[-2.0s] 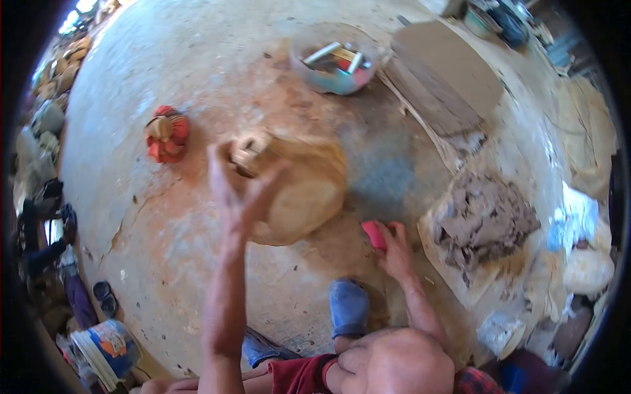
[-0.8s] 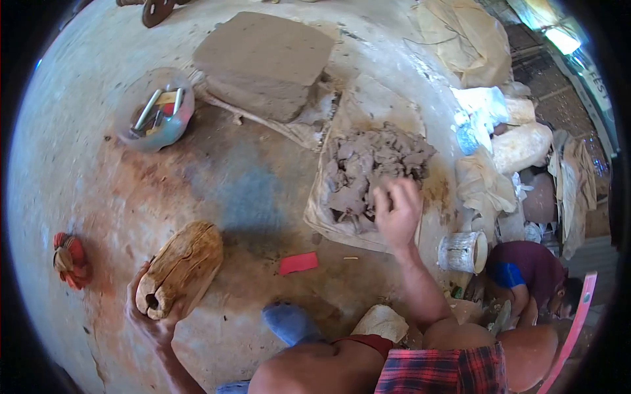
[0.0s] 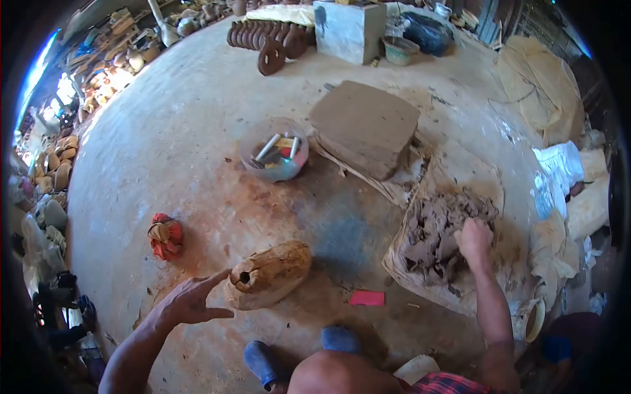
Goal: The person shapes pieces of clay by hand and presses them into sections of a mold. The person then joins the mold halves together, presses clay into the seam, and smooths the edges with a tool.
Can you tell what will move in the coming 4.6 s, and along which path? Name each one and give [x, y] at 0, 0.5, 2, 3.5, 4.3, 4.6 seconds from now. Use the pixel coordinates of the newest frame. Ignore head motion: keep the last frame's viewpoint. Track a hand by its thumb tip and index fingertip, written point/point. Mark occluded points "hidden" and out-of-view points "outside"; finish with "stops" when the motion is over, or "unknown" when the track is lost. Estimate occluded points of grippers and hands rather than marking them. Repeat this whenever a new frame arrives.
tan two-part plaster mold: [268, 276] [268, 276] [268, 276] [268, 276] [258, 274] [255, 273]
small piece of brown clay: hidden [468, 197] [505, 200] [256, 298] hidden hidden
left hand: [231, 316]/[227, 269] [225, 287]/[227, 241] [448, 210]/[422, 188] [198, 281]/[212, 289] [225, 263]/[230, 265] [226, 263]/[232, 266]
right hand: [464, 229]/[471, 226] [464, 202]/[466, 188] [501, 211]/[509, 193] [236, 302]/[238, 287] [234, 300]/[255, 277] [233, 301]/[255, 283]

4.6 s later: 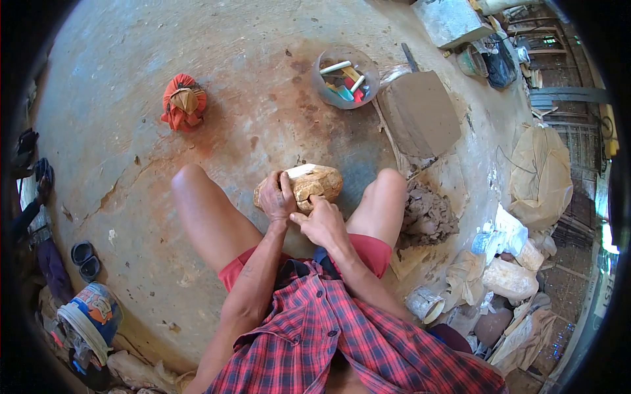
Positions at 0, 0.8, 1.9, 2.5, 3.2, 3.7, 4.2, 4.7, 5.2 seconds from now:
tan two-part plaster mold: [301, 188] [299, 189] [301, 197] [301, 197] [285, 198] [287, 198] stops
small piece of brown clay: hidden hidden [299, 178] [292, 197] hidden hidden hidden hidden hidden
left hand: [284, 173]/[283, 175] [284, 173]/[284, 174] [284, 170]/[298, 168] [287, 164]/[298, 174] [276, 177]/[273, 181] stops
right hand: [293, 217]/[311, 204] [297, 218]/[313, 214] [311, 191]/[308, 172] [307, 189]/[310, 175] [329, 203]/[313, 197] [327, 204]/[330, 198] [326, 209]/[322, 201] stops

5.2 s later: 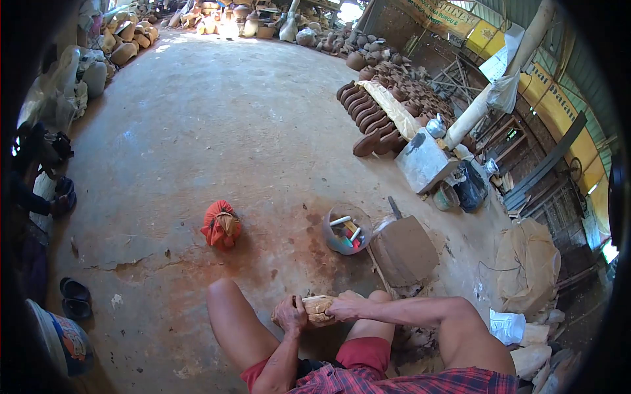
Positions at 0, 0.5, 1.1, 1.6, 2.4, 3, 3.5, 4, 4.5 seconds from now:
right hand: [338, 318]/[334, 314] [335, 321]/[332, 316] [334, 323]/[333, 316] [304, 319]/[314, 319] [319, 333]/[327, 320] [310, 323]/[322, 323] [310, 323]/[319, 319] [318, 324]/[326, 316] [313, 309]/[318, 310]

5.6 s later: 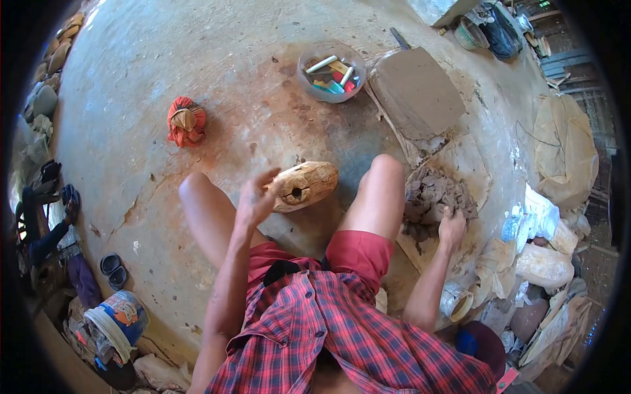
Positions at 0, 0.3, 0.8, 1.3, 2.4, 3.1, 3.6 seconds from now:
left hand: [279, 178]/[277, 168] [294, 189]/[292, 174] [293, 188]/[289, 183] [292, 190]/[283, 177] [291, 187]/[278, 170] [286, 183]/[278, 166] [220, 181]/[213, 169]
right hand: [448, 203]/[456, 207] [401, 177]/[414, 168] [328, 185]/[335, 170] [298, 194]/[312, 172] [298, 192]/[306, 166] [300, 192]/[314, 161] [360, 138]/[364, 128]

